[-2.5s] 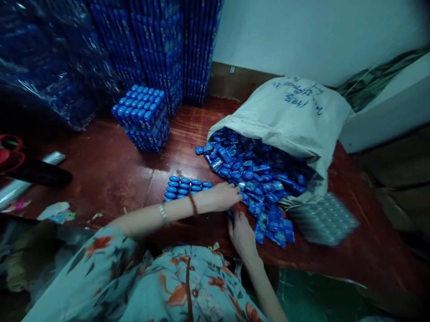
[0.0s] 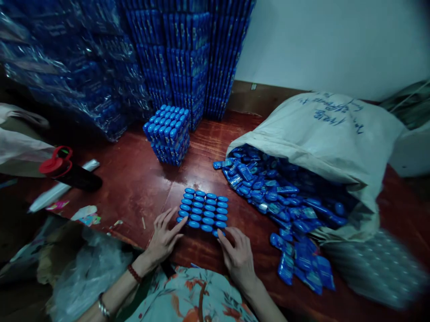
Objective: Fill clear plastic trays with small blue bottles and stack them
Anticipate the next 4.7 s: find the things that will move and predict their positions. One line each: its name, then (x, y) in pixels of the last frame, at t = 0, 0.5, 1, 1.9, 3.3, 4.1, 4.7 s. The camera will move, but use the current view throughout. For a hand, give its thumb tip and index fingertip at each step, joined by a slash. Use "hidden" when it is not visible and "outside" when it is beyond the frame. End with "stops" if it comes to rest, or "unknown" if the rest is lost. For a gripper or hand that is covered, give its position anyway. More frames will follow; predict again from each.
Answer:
clear tray filled with blue bottles: (204, 211) (204, 211) (204, 211) (200, 217) (203, 196) stops
small blue bottle: (218, 165) (218, 165) (197, 171) (159, 217) stops
small blue bottle: hidden (244, 171) (246, 199) (220, 227) hidden hidden hidden
small blue bottle: hidden hidden hidden hidden (187, 197) (197, 216) (194, 209)
left hand: (177, 231)/(186, 220) (218, 169)/(216, 164) (196, 172)/(197, 171) (187, 219)/(193, 207) (185, 205)/(187, 194) (192, 209)/(187, 195) (189, 212)/(187, 195)
right hand: (225, 243)/(216, 233) (243, 172)/(249, 162) (244, 206)/(245, 199) (224, 232)/(221, 225) (187, 203)/(184, 199) (195, 223)/(198, 207) (199, 214)/(196, 206)

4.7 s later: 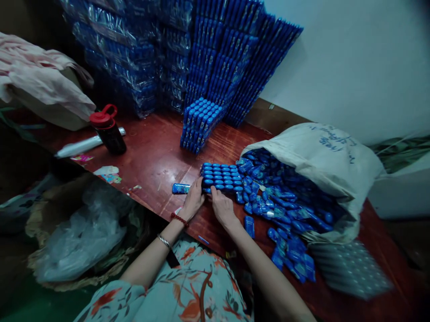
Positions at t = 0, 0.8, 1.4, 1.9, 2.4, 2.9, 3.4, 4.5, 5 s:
clear tray filled with blue bottles: (222, 178) (221, 178) (221, 178) (220, 178) (223, 192) (222, 189) (224, 187) (221, 200) (224, 201)
left hand: (202, 193)/(204, 176) (203, 194)/(205, 178) (207, 193)/(206, 177) (210, 195)/(207, 179) (234, 252)/(239, 250) (231, 215)/(215, 195) (231, 220)/(211, 190) (214, 228)/(213, 222) (208, 183)/(208, 182)
right hand: (213, 195)/(210, 188) (208, 194)/(210, 185) (242, 187)/(239, 182) (240, 185)/(237, 179) (249, 183)/(245, 178) (233, 182)/(233, 175) (237, 182)/(235, 177) (249, 186)/(240, 186) unknown

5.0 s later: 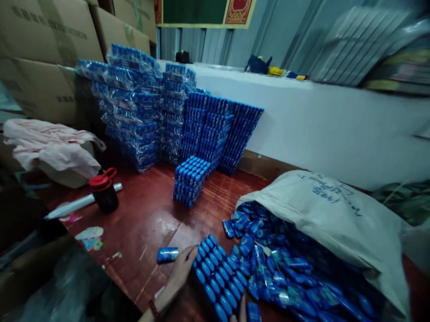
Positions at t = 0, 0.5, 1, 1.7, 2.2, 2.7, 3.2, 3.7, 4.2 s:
clear tray filled with blue bottles: (218, 277) (214, 268) (207, 165) (194, 160) (195, 155) stops
clear plastic tray: outside outside outside outside outside outside outside outside (268, 288)
small blue bottle: (168, 255) (168, 255) (168, 255) (168, 255) (168, 255) (185, 258) (225, 267) (225, 267) (218, 259)
left hand: (198, 249)/(200, 246) (189, 262)/(188, 246) (199, 185)/(185, 166) (202, 178)/(185, 167) (183, 199)/(178, 190) (189, 265)/(189, 250) (229, 272)/(225, 248) (225, 273)/(222, 248) (204, 237)/(205, 228)

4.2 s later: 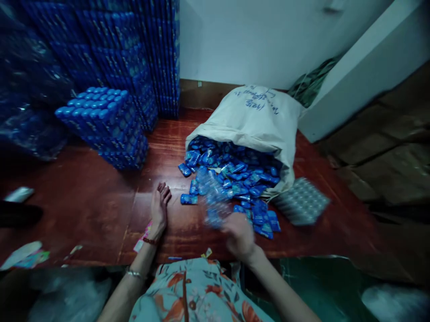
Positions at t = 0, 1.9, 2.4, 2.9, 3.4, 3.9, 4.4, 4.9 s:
clear plastic tray: (216, 197) hidden (170, 204) (167, 218) (169, 225) (172, 219) (162, 222) (160, 225)
small blue bottle: (189, 199) (189, 199) (189, 199) (189, 199) (189, 199) (189, 199) (189, 199) (172, 196)

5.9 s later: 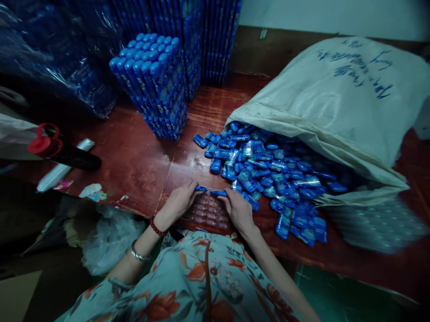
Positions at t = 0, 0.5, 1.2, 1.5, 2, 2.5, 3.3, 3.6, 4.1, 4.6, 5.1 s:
small blue bottle: (218, 193) (214, 194) (216, 185) stops
small blue bottle: (216, 165) (216, 165) (216, 165) (219, 164) (186, 165) (201, 194) (205, 188) (204, 188) stops
small blue bottle: hidden hidden (240, 191) (239, 200) (223, 192) (212, 194) (216, 192) (215, 192) stops
small blue bottle: hidden hidden hidden hidden hidden hidden hidden hidden (218, 164) (217, 165) (190, 160)
small blue bottle: hidden hidden hidden hidden hidden hidden hidden hidden hidden (249, 168) (238, 189)
left hand: (198, 190)/(198, 190) (197, 194)/(203, 193) (206, 177)/(205, 169) (220, 171)/(223, 158) (190, 169)/(188, 166) (196, 199)/(202, 192) (203, 191)/(208, 185) (204, 193)/(207, 193) (202, 192)/(209, 186) (215, 170)/(222, 162) (188, 165)/(193, 158)
right hand: (220, 197)/(222, 193) (222, 195)/(218, 194) (240, 197)/(242, 189) (243, 205)/(242, 194) (227, 196)/(222, 189) (217, 197)/(212, 191) (217, 197)/(211, 188) (223, 197)/(211, 187) (223, 196)/(209, 186) (244, 169)/(250, 159) (243, 189)/(242, 180)

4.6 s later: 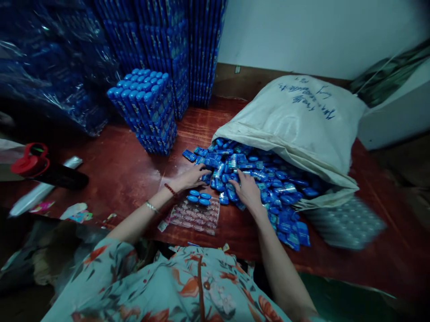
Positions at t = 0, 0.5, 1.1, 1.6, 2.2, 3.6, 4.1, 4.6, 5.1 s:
small blue bottle: (206, 177) (180, 174) (188, 207) (190, 205) (185, 202) stops
small blue bottle: (234, 179) (224, 199) (198, 205) (198, 204) (195, 204) stops
small blue bottle: hidden hidden (196, 176) (196, 176) (197, 170) (188, 213) (190, 209) (185, 204) (185, 204)
small blue bottle: hidden hidden hidden (208, 172) (209, 169) (197, 213) (200, 209) (197, 206) (197, 206)
small blue bottle: hidden hidden hidden hidden hidden hidden (214, 181) (217, 177) (205, 177)
small blue bottle: hidden hidden hidden hidden hidden hidden (219, 194) (223, 194) (204, 211)
left hand: (205, 182)/(210, 175) (179, 179)/(183, 172) (182, 214)/(191, 207) (189, 215)/(196, 212) (201, 179)/(201, 165) (185, 218)/(195, 210) (185, 213)/(190, 205) (211, 179)/(219, 182) (206, 183)/(212, 177)
right hand: (231, 180)/(235, 170) (230, 199)/(229, 190) (208, 213)/(199, 210) (205, 212)/(197, 206) (204, 173)/(208, 166) (201, 217)/(198, 216) (212, 211)/(202, 200) (228, 197)/(220, 192) (206, 214)/(206, 208)

